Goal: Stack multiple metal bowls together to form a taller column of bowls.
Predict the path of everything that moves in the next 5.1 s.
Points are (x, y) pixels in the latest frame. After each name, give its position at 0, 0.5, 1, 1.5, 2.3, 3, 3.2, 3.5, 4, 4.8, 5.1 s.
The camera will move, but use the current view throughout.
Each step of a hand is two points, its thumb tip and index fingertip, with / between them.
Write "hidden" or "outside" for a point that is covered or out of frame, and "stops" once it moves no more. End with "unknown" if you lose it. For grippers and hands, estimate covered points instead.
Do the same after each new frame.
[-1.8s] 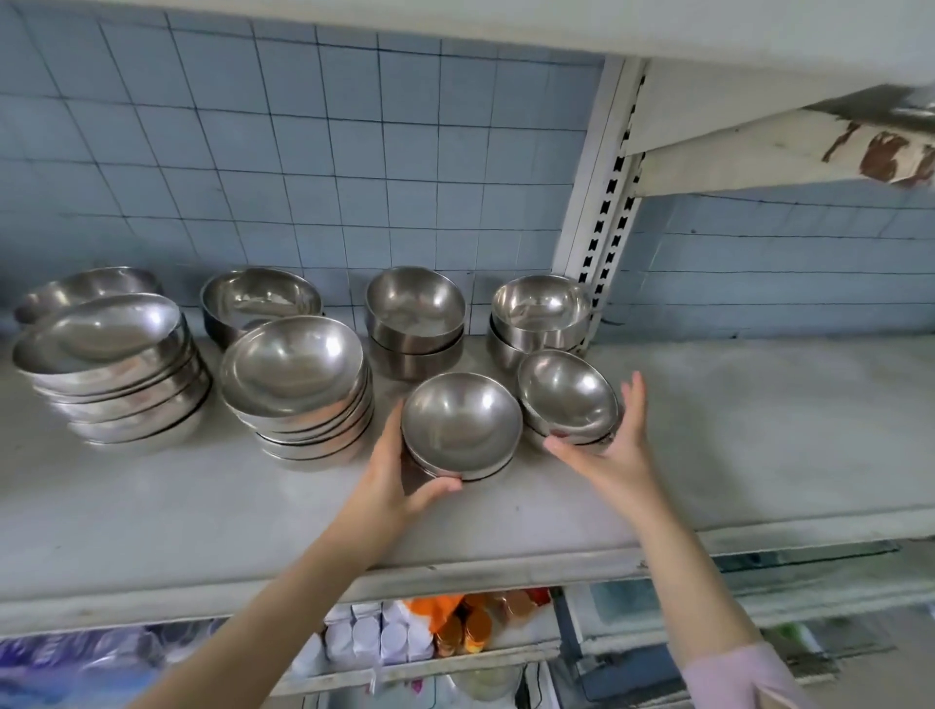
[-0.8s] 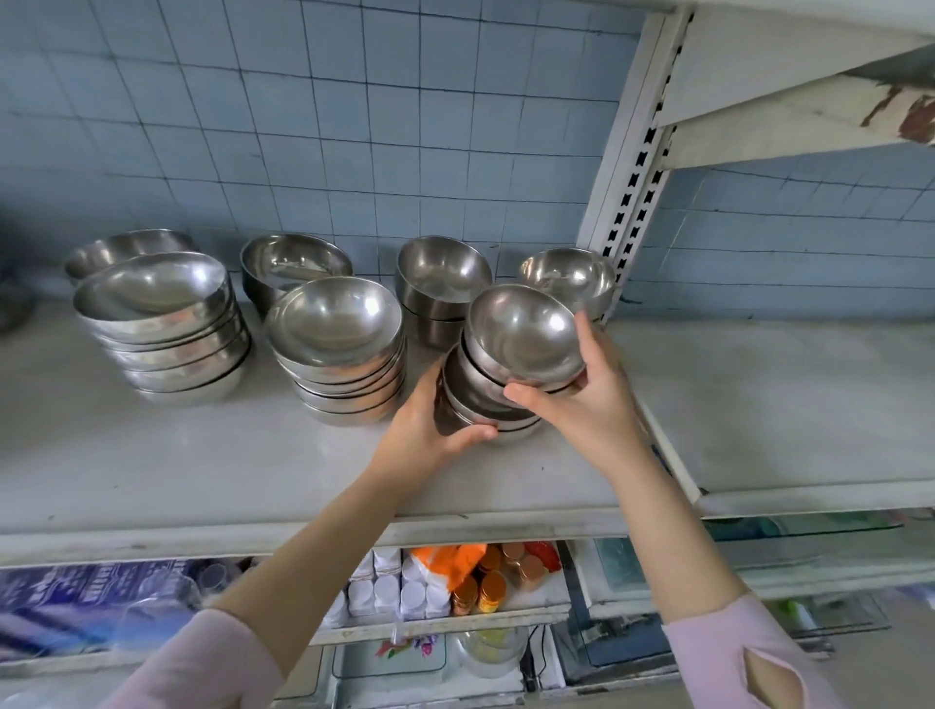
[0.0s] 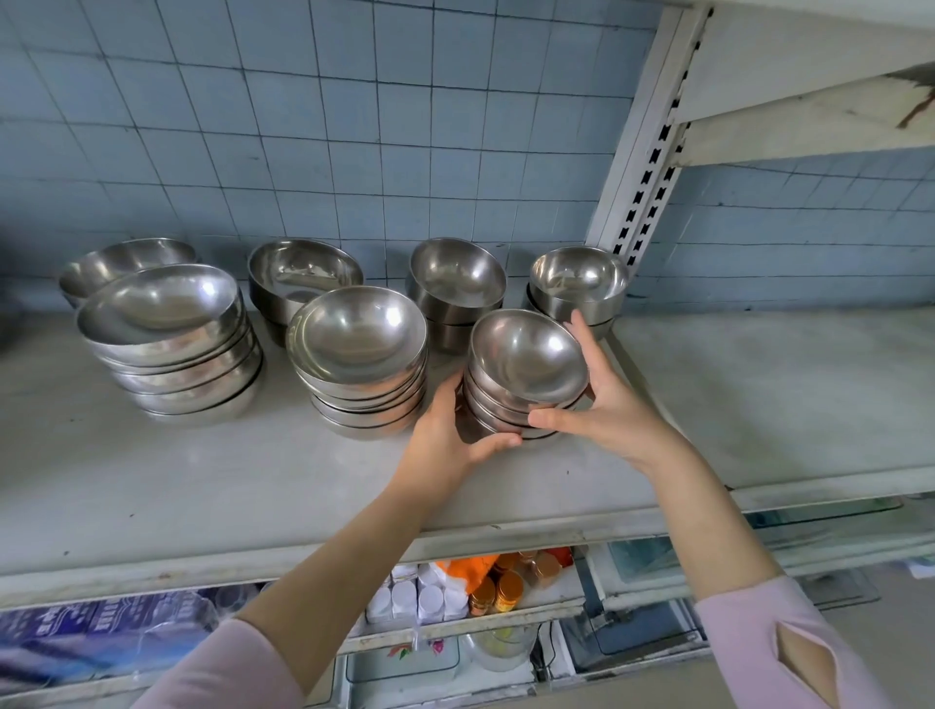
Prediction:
short stack of shallow steel bowls: (511, 414) (522, 418) (439, 507) (36, 545) outside outside stops
short stack of shallow steel bowls: (526, 365) (529, 371) (447, 437) (52, 467) outside outside stops
pair of deep steel bowls: (456, 291) (456, 291) (456, 291) (456, 291) (456, 291) (456, 291) (456, 291) (456, 291) (457, 285) (491, 310) (498, 324)
pair of deep steel bowls: (576, 292) (576, 292) (576, 292) (576, 292) (576, 292) (576, 292) (576, 292) (576, 292) (574, 294) (595, 334) (613, 371)
left hand: (523, 436)/(467, 369) (520, 455)/(466, 377) (430, 539)/(392, 423) (39, 596)/(51, 468) outside (212, 521)/(239, 441) (424, 447)/(420, 356) (521, 354)/(447, 298) (497, 312)/(405, 275) (522, 356)/(451, 293) (516, 362)/(470, 304)
right hand: (529, 419)/(568, 311) (551, 425)/(561, 342) (504, 517)/(515, 393) (117, 544)/(174, 411) (67, 482)/(92, 389) (376, 445)/(393, 391) (548, 398)/(573, 357) (611, 362)/(650, 324) (579, 304)/(617, 259) (599, 382)/(629, 308) (617, 426)/(647, 346)

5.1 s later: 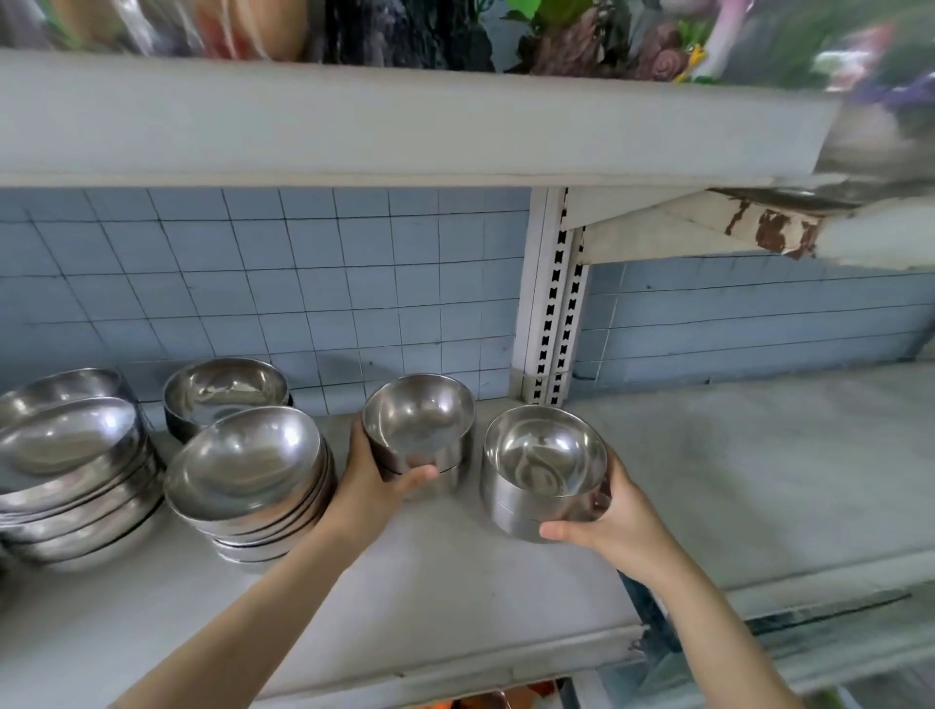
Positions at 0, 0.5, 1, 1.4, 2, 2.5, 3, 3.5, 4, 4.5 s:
pair of deep steel bowls: (419, 430) (417, 433) (417, 429) (463, 370) (543, 432) (504, 416) (424, 397) stops
pair of deep steel bowls: (544, 471) (540, 473) (540, 473) (537, 477) (535, 506) (501, 493) (425, 472) stops
deep steel bowl: (225, 395) (225, 395) (225, 395) (225, 395) (225, 395) (225, 395) (225, 395) (234, 397) (233, 367) (388, 317)
left hand: (435, 471)/(387, 412) (432, 476)/(391, 418) (446, 482)/(396, 414) (474, 424)/(444, 373) (538, 485)/(505, 405) (450, 430)/(376, 310) (279, 366)/(218, 340) (298, 391)/(253, 387) (296, 346)/(236, 348) (439, 313)/(410, 280)
right hand: (542, 536)/(570, 443) (524, 534)/(574, 454) (521, 543)/(571, 465) (525, 550)/(563, 467) (519, 545)/(564, 466) (487, 539)/(530, 454) (396, 506)/(450, 441) (392, 508)/(454, 434) stops

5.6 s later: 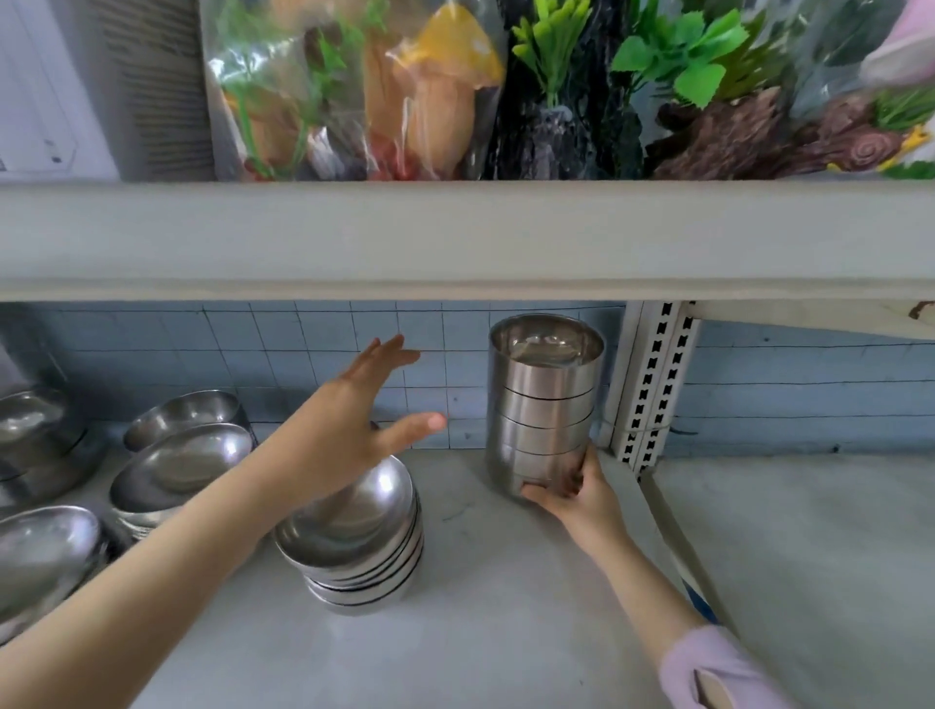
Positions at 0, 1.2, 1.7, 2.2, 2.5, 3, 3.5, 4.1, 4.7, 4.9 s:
stack of five shallow steel bowls: (354, 532) (350, 529) (369, 534) (377, 536) (383, 532) (372, 536) (366, 533) (361, 531) (465, 533) (545, 536)
left hand: (447, 414)/(426, 346) (339, 606)/(300, 492) (346, 593)/(334, 521) (331, 601)/(344, 498) (341, 589)/(336, 484) (335, 587)/(330, 487) (335, 585)/(331, 488) (334, 588)/(333, 495) (437, 622)/(423, 513) (526, 623)/(504, 518)
right hand: (520, 496)/(567, 438) (394, 510)/(396, 483) (356, 599)/(403, 505) (369, 596)/(409, 519) (388, 594)/(409, 528) (343, 593)/(437, 463) (346, 589)/(425, 457) (346, 583)/(419, 463) (477, 602)/(509, 508) (574, 599)/(588, 501)

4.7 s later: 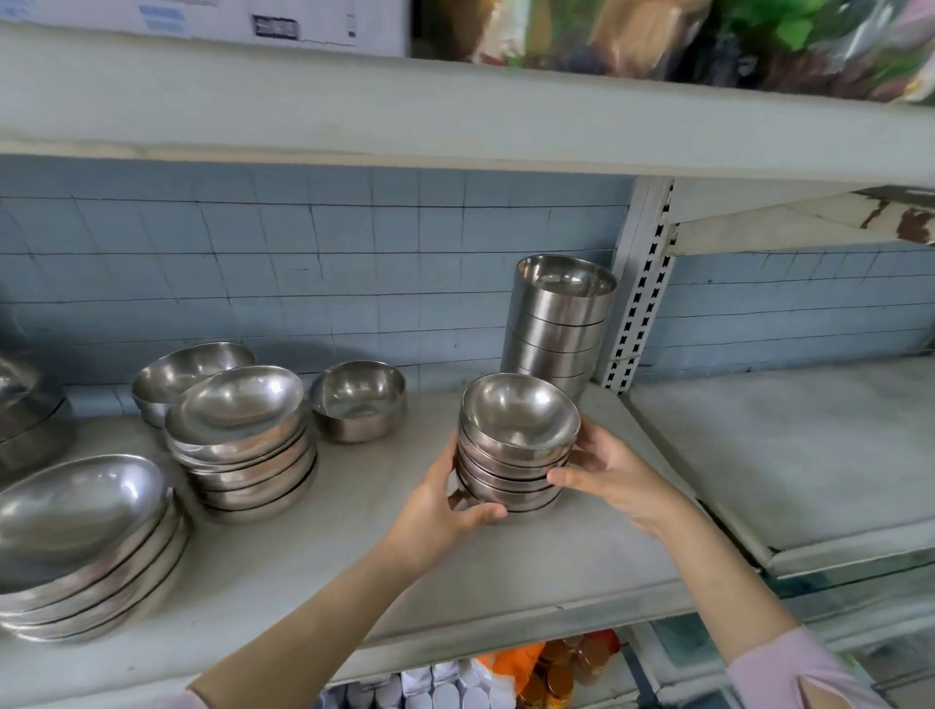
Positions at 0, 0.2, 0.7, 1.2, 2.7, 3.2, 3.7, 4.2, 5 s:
stack of five shallow steel bowls: (517, 440) (582, 436) (622, 420) stops
deep steel bowl: (358, 401) (358, 401) (358, 401) (358, 401) (358, 396) (413, 416) (429, 494) (435, 513) (399, 495)
deep steel bowl: (190, 376) (190, 376) (190, 376) (190, 376) (205, 373) (197, 336) (353, 395) (439, 461) (405, 445)
left hand: (508, 512)/(475, 430) (577, 503)/(544, 427) (632, 488)/(575, 428) (462, 520)/(429, 466) (270, 349)/(228, 374) (273, 314)/(192, 315) (404, 414)/(370, 320) (484, 497)/(460, 401) (265, 374)/(243, 314)
right hand: (548, 485)/(547, 418) (621, 474)/(607, 407) (660, 455)/(642, 400) (605, 508)/(605, 482) (358, 435)/(387, 370) (417, 462)/(438, 394) (438, 551)/(464, 456) (433, 547)/(475, 458) (374, 520)/(448, 450)

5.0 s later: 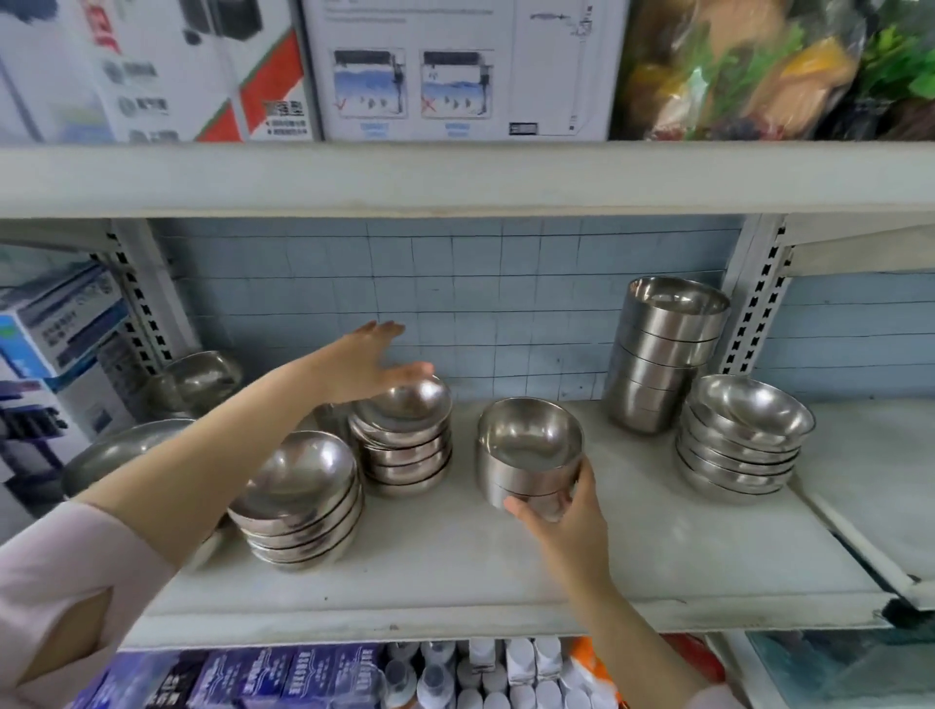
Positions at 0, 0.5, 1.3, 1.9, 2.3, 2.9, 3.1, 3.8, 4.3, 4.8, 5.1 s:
deep steel bowl: (527, 482) (505, 477) (501, 474) (500, 475) (502, 477) (506, 508) (511, 508) (497, 507) stops
deep steel bowl: (529, 441) (513, 439) (512, 438) (509, 437) (507, 438) (508, 485) (513, 486) (498, 483) stops
deep steel bowl: (339, 420) (339, 420) (349, 403) (322, 382) (330, 347) (511, 436) (513, 439) (505, 438) stops
deep steel bowl: (193, 383) (193, 383) (193, 383) (193, 383) (193, 383) (193, 383) (193, 383) (193, 383) (197, 380) (233, 392) (237, 380)
deep steel bowl: (213, 416) (213, 416) (213, 416) (213, 416) (213, 416) (213, 416) (213, 416) (213, 416) (195, 408) (235, 427) (236, 419)
left hand: (432, 372)/(404, 325) (333, 394)/(328, 343) (357, 420)/(354, 369) (331, 399)/(323, 366) (329, 354)/(328, 315) (516, 470)/(513, 373) (517, 478)/(513, 374) (203, 381)/(203, 336) (146, 376)/(158, 371) (156, 378)/(158, 400) (155, 370)/(171, 382)
right hand: (504, 503)/(564, 449) (475, 489)/(553, 451) (484, 495)/(545, 449) (480, 492)/(544, 448) (479, 496)/(538, 450) (511, 531)/(538, 450) (511, 527)/(535, 445) (287, 359)/(309, 326) (192, 361)/(248, 349) (200, 366)/(255, 380) (212, 358)/(239, 375)

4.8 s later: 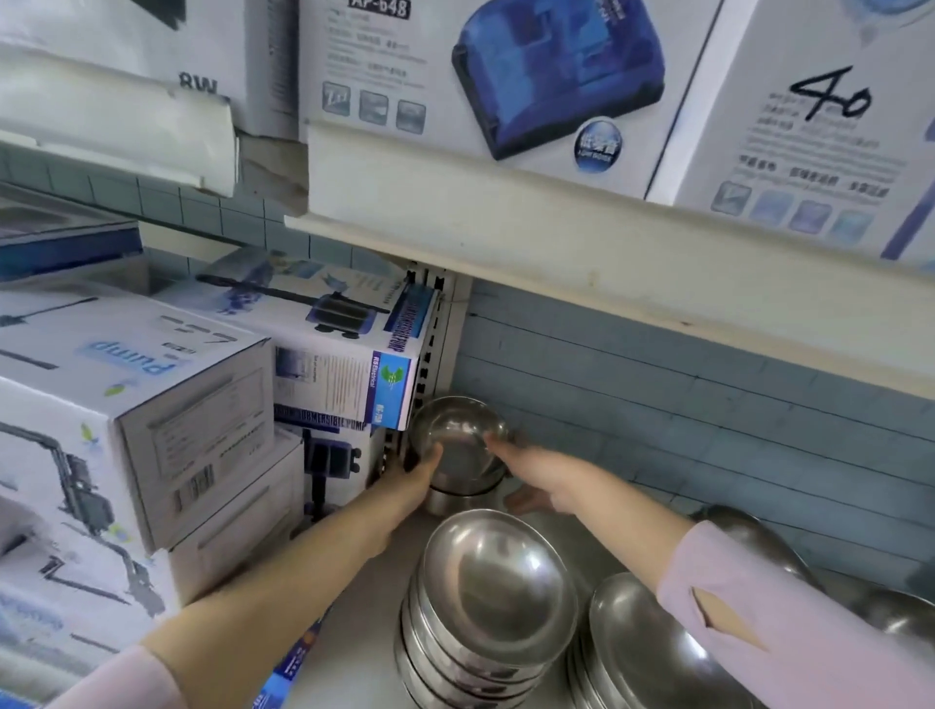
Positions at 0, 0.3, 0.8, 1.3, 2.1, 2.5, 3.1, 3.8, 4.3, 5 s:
deep steel bowl: (891, 621) (891, 621) (891, 621) (891, 621) (891, 621) (891, 621) (891, 621) (891, 621) (891, 621) outside
deep steel bowl: (459, 441) (472, 433) (549, 390) (802, 492) outside outside outside (922, 680) (929, 683) (903, 656)
deep steel bowl: (462, 488) (471, 483) (545, 456) (806, 612) outside outside (826, 481) outside outside outside
left hand: (449, 435)/(411, 444) (459, 428)/(437, 431) (529, 411)/(498, 398) outside/(796, 556) outside outside outside/(836, 447) outside outside outside/(886, 641)
right hand: (480, 425)/(502, 444) (500, 423)/(500, 440) (607, 407)/(595, 398) outside outside outside outside outside outside outside

